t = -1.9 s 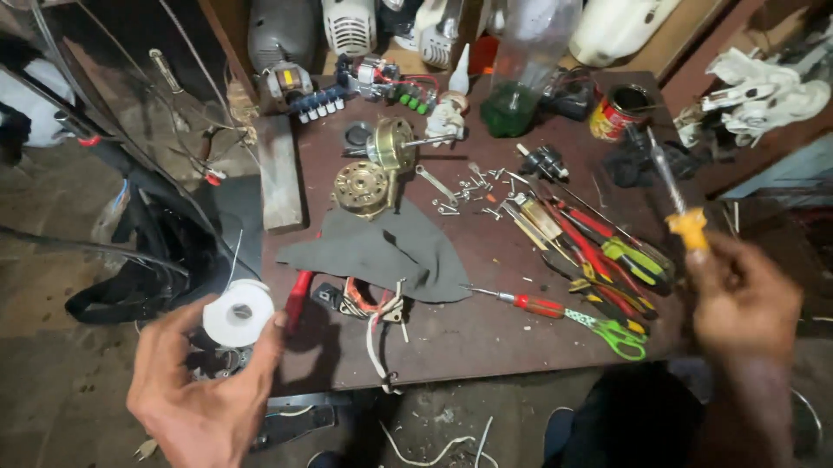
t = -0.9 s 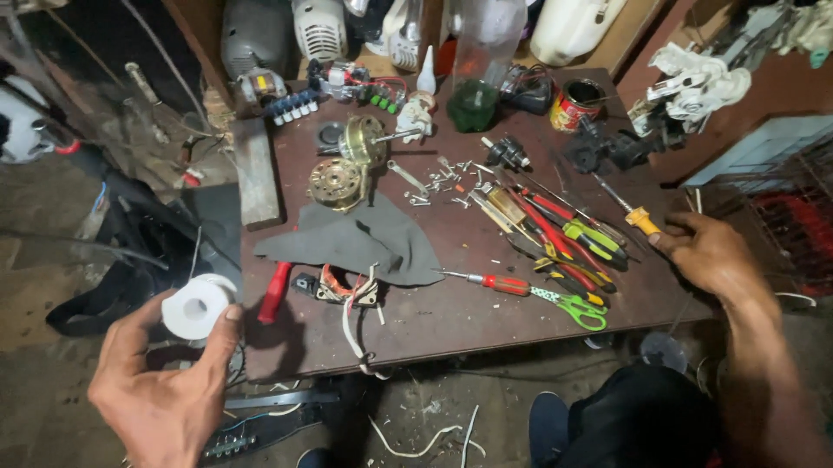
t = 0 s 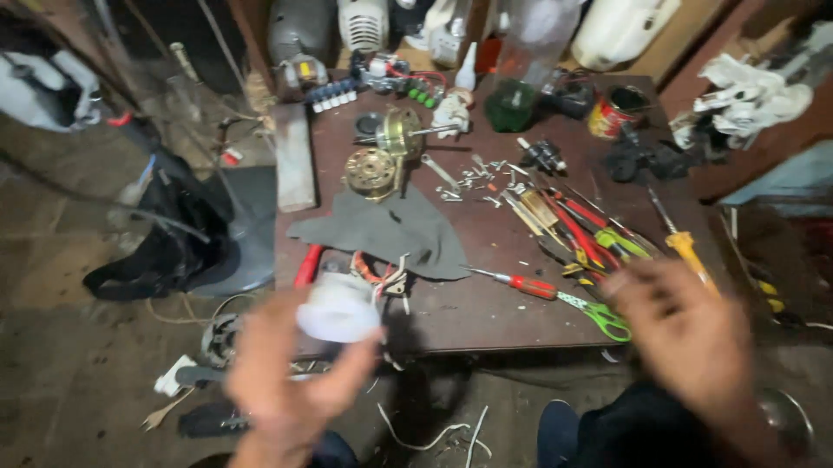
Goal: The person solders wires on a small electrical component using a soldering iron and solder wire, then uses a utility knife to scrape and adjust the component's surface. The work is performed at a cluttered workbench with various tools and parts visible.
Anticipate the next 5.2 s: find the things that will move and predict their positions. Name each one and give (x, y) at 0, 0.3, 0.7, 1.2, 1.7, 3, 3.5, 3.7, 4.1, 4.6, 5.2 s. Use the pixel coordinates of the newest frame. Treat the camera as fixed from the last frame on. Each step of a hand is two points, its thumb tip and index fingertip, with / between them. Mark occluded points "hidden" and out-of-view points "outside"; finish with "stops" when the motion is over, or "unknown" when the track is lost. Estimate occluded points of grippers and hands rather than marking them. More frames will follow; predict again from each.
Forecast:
white solder wire spool: (338, 309) (471, 352) (507, 310) (506, 298) stops
copper-wound motor stator with wires: (379, 274) (379, 274) (379, 274) (379, 274) (376, 275) (375, 282) (375, 284) (377, 282) (383, 301) (397, 323) (392, 307)
gray sandpaper sheet: (388, 231) (388, 231) (388, 231) (388, 231) (386, 228) (412, 214) stops
left hand: (373, 326)/(321, 298) (480, 399)/(447, 338) (418, 307)/(331, 266) (414, 287)/(341, 255) (412, 282)/(327, 250) (363, 295)/(308, 282) (354, 294)/(318, 281) (353, 297)/(318, 281) (356, 307)/(329, 277) (368, 323)/(355, 282) (365, 309)/(357, 287)
right hand: (609, 284)/(620, 274) (473, 361)/(461, 329) (502, 310)/(507, 292) (461, 310)/(475, 275) (429, 275)/(433, 266) (485, 236)/(491, 226) (473, 238)/(485, 231) (474, 238)/(488, 228) (450, 289)/(441, 249) (418, 344)/(414, 294) (414, 329)/(411, 283)

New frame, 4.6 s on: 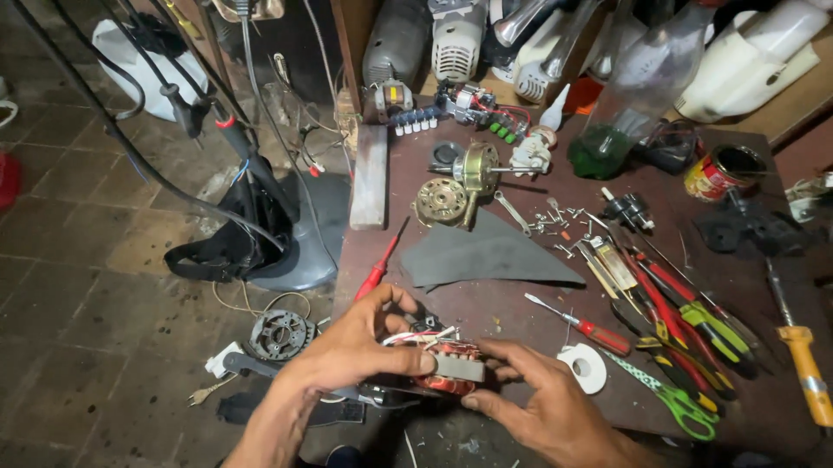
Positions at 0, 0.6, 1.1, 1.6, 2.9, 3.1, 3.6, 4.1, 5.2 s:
copper-wound motor stator with wires: (450, 367) (446, 351) (443, 340) (437, 347) (442, 357) (423, 339) (424, 345) (427, 350) (432, 338)
left hand: (426, 368)/(416, 319) (425, 352)/(419, 325) (424, 341)/(416, 309) (420, 355)/(413, 314) (425, 363)/(411, 312) (404, 348)/(389, 292) (404, 352)/(392, 300) (408, 362)/(391, 300) (418, 348)/(389, 308)
right hand: (471, 397)/(473, 341) (469, 379)/(471, 328) (464, 367)/(464, 320) (467, 369)/(468, 322) (473, 369)/(469, 333) (453, 345)/(451, 317) (459, 355)/(458, 320) (463, 344)/(452, 319) (466, 323)/(452, 301)

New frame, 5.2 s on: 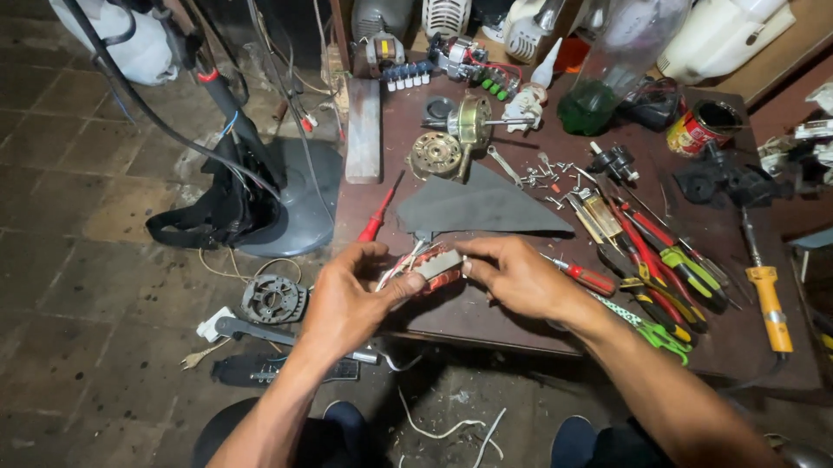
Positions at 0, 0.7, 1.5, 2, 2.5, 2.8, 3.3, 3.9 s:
white solder wire spool: (567, 289) (567, 289) (567, 289) (567, 289) (567, 289) (567, 289) (567, 289) (527, 381)
yellow-handled soldering iron: (761, 276) (761, 276) (761, 276) (761, 276) (761, 276) (802, 310) outside (660, 239)
copper-wound motor stator with wires: (436, 268) (418, 278) stops
left hand: (419, 284)/(389, 251) (401, 286)/(372, 241) (269, 262)/(256, 243) unknown
right hand: (464, 264)/(449, 245) (555, 309)/(564, 285) outside (650, 391)/(646, 389) outside (758, 297)/(785, 301) (785, 325)/(795, 321) (589, 234)/(598, 238)

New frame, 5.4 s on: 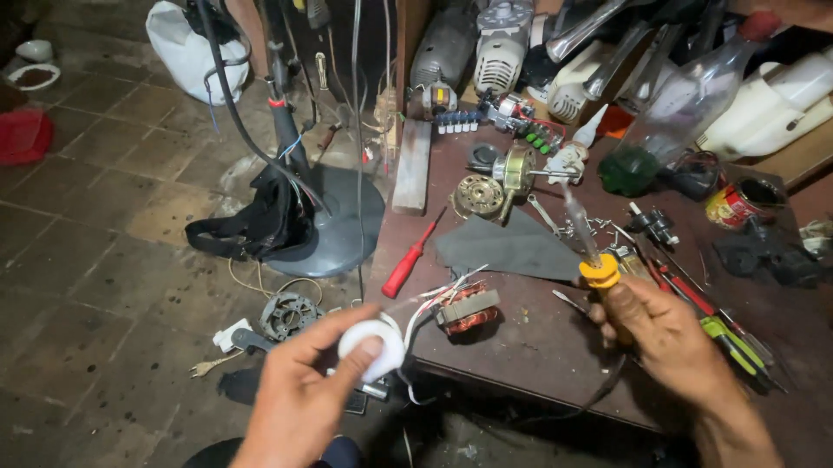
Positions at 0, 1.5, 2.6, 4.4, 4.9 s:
white solder wire spool: (370, 348) (380, 294) (375, 281) (378, 270) (379, 269)
yellow-handled soldering iron: (600, 272) (564, 247) (559, 247) stops
left hand: (380, 347)/(383, 311) (380, 305)/(378, 288) (386, 304)/(384, 281) (391, 299)/(386, 274) (391, 299)/(386, 274)
right hand: (614, 291)/(580, 291) (600, 256)/(578, 243) (600, 256)/(584, 245) stops

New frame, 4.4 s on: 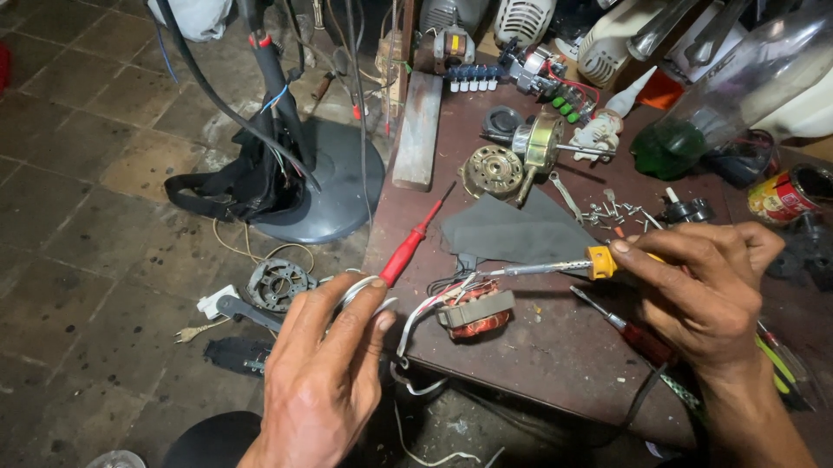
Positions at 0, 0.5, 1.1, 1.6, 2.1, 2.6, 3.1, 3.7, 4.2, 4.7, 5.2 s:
white solder wire spool: (367, 296) (367, 296) (369, 295) (369, 295) (369, 296) (338, 298) (334, 301) (303, 287) (279, 289) (283, 286) (289, 283)
yellow-handled soldering iron: (601, 263) (601, 263) (603, 262) (603, 262) (600, 262) (640, 229) (630, 255) (571, 186) (497, 151) (494, 159) (488, 151)
left hand: (384, 316)/(378, 284) (384, 316)/(378, 284) (385, 316)/(379, 284) (385, 317)/(379, 285) (385, 317)/(380, 288) (354, 307)/(349, 280) (347, 314)/(338, 285) (303, 287)/(296, 260) (280, 287)/(275, 261) (285, 283)/(279, 260) (290, 284)/(284, 260)
right hand: (642, 260)/(620, 249) (647, 260)/(621, 250) (649, 257)/(621, 250) (647, 260)/(620, 248) (643, 265)/(620, 249) (655, 246)/(633, 246) (656, 259)/(621, 263) (587, 209)/(586, 186) (510, 161)/(508, 153) (512, 161)/(516, 167) (502, 161)/(515, 165)

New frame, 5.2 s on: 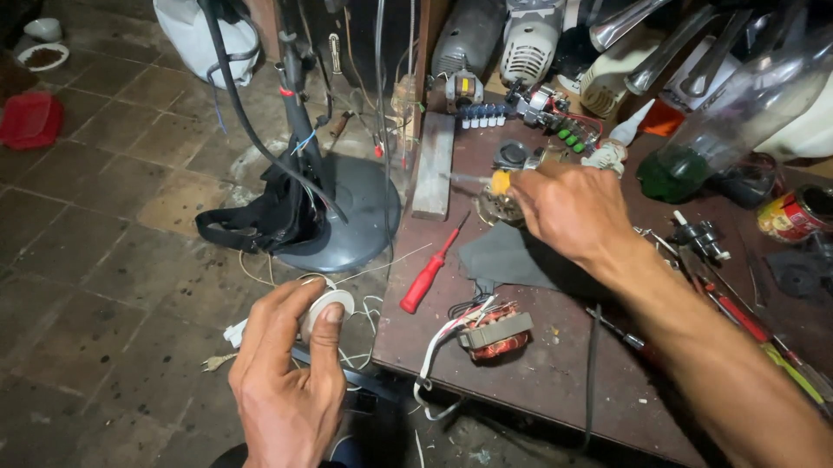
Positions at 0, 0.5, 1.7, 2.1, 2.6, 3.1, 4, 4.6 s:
white solder wire spool: (328, 308) (337, 307) (358, 309) (372, 316) (389, 325) (398, 319) (402, 314) (403, 314)
yellow-handled soldering iron: (501, 183) (497, 189) (590, 244) (606, 271) (621, 285) (618, 286) stops
left hand: (329, 309)/(323, 287) (337, 308)/(330, 287) (356, 312)/(349, 287) (374, 322)/(369, 296) (404, 339)/(403, 317) (415, 334)/(411, 310) (420, 330)/(417, 306) (421, 332)/(415, 305)
right hand: (514, 192)/(526, 195) (515, 198)/(519, 204) (611, 247)/(595, 263) (632, 284)/(618, 274) (654, 293)/(646, 293) (653, 297)/(641, 291) stops

